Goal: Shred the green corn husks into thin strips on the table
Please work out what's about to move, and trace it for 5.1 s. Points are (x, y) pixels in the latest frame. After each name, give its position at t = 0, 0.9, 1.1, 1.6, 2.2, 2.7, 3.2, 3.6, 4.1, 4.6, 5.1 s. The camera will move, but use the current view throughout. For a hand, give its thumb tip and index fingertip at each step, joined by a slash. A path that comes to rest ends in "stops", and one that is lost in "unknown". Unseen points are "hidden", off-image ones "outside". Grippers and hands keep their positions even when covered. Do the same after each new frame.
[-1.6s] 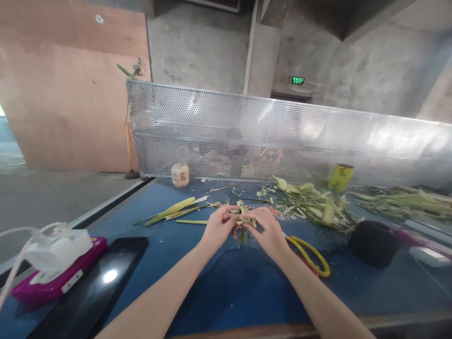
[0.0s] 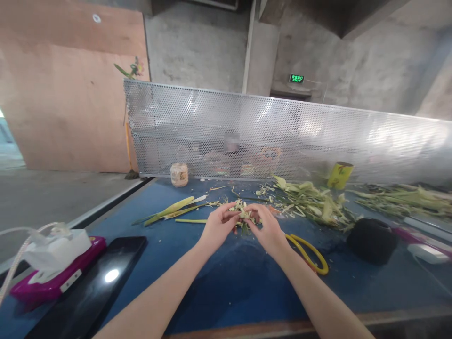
left hand: (242, 216)/(238, 203) (238, 221)/(240, 204) (241, 221)/(243, 205) (242, 218)/(234, 201) (241, 214)/(235, 201) (243, 217)/(237, 202) (243, 215)/(234, 202) (245, 216)/(237, 204) (243, 215)/(234, 199) (243, 218)/(232, 194) (241, 214)/(229, 196)
right hand: (248, 218)/(245, 212) (251, 215)/(247, 211) (249, 212)/(249, 203) (248, 216)/(250, 212) (250, 215)/(252, 208) (249, 218)/(246, 211) (245, 221)/(249, 207) (249, 216)/(248, 207) (246, 221)/(244, 212) (243, 225)/(247, 204) (243, 223)/(246, 216)

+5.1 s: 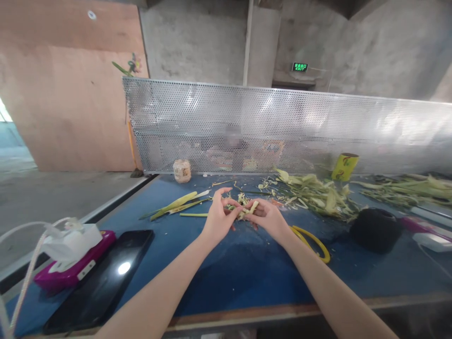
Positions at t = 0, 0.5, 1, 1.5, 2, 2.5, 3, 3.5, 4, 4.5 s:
left hand: (243, 207)/(230, 190) (237, 203)/(224, 195) (240, 204)/(228, 195) (243, 210)/(233, 193) (245, 213)/(235, 194) (249, 222)/(245, 198) (247, 213)/(238, 190) (242, 206)/(236, 188) (235, 200)/(231, 186) (229, 196)/(224, 185)
right hand: (245, 216)/(248, 209) (251, 205)/(247, 204) (246, 216)/(247, 206) (246, 217)/(248, 208) (248, 213)/(250, 204) (247, 216)/(251, 191) (253, 215)/(259, 182) (260, 205)/(267, 179) (260, 202)/(262, 183) (270, 199)/(279, 173)

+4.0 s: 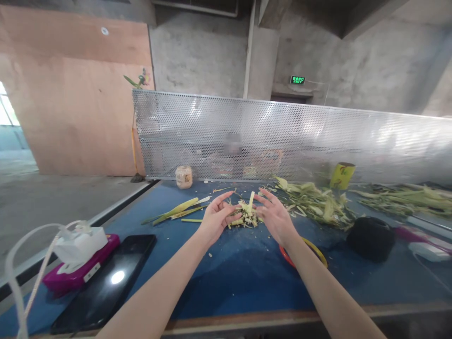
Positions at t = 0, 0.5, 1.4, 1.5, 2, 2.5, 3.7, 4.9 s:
left hand: (236, 206)/(232, 193) (230, 202)/(226, 192) (234, 206)/(230, 195) (236, 208)/(232, 197) (244, 215)/(237, 199) (245, 218)/(239, 202) (249, 226)/(231, 194) (242, 211)/(224, 194)
right hand: (260, 209)/(262, 190) (269, 206)/(278, 181) (250, 218)/(243, 201) (248, 216)/(240, 207) (245, 225)/(241, 209) (243, 225)/(240, 213) (249, 219)/(261, 192) (249, 218)/(254, 229)

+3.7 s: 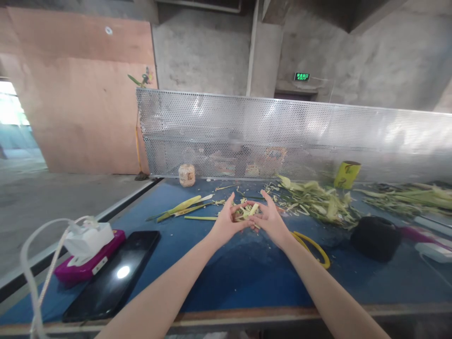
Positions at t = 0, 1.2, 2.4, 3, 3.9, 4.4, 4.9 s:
left hand: (251, 223)/(233, 192) (244, 209)/(226, 191) (249, 214)/(232, 192) (243, 214)/(237, 188) (248, 221)/(242, 191) (251, 226)/(235, 194) (249, 214)/(239, 195)
right hand: (251, 217)/(263, 190) (251, 215)/(255, 227) (249, 218)/(252, 224) (244, 224)/(244, 231) (249, 214)/(250, 219) (254, 208)/(251, 218) (247, 220)/(248, 228)

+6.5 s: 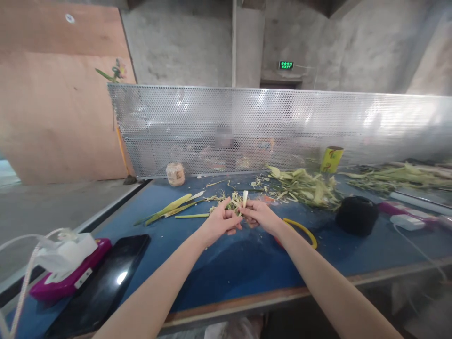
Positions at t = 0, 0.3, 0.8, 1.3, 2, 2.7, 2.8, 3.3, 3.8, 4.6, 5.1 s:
left hand: (243, 217)/(230, 196) (238, 217)/(222, 187) (244, 213)/(225, 188) (246, 214)/(231, 188) (250, 217)/(241, 194) (240, 209)/(224, 190) (239, 209)/(227, 191) (235, 207)/(223, 189) (235, 205)/(224, 188) (236, 205)/(221, 184) (230, 201)/(210, 186)
right hand: (240, 208)/(243, 212) (241, 204)/(232, 205) (242, 203)/(234, 195) (244, 202)/(238, 207) (247, 196)/(241, 203) (239, 211)/(250, 224) (240, 213)/(252, 224) (241, 213)/(251, 224) (235, 216)/(236, 219) (236, 209)/(236, 215) (236, 209)/(233, 217)

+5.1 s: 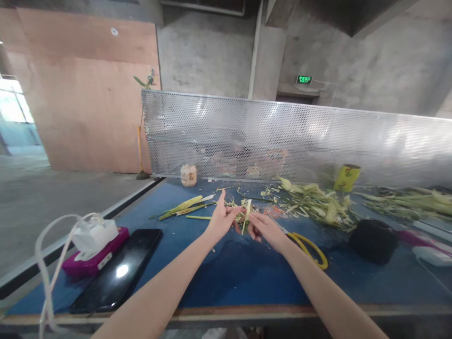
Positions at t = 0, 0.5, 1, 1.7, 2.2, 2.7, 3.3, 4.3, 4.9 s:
bunch of shredded green corn husk strips: (244, 216) (249, 213) (248, 214) (249, 213) (253, 217) (253, 218) (249, 215) stops
left hand: (242, 206)/(223, 190) (253, 219)/(237, 195) (255, 221)/(238, 198) (253, 217)/(236, 195) (258, 222)/(253, 207) (257, 224)/(245, 203) (255, 224)/(231, 202) (252, 223)/(238, 193) (247, 214)/(228, 190)
right hand: (247, 215)/(243, 223) (249, 214)/(248, 217) (252, 209)/(250, 219) (252, 212)/(246, 213) (251, 212)/(249, 214) (259, 203)/(249, 209) (248, 221)/(245, 217) (252, 214)/(245, 208) (247, 221)/(241, 218)

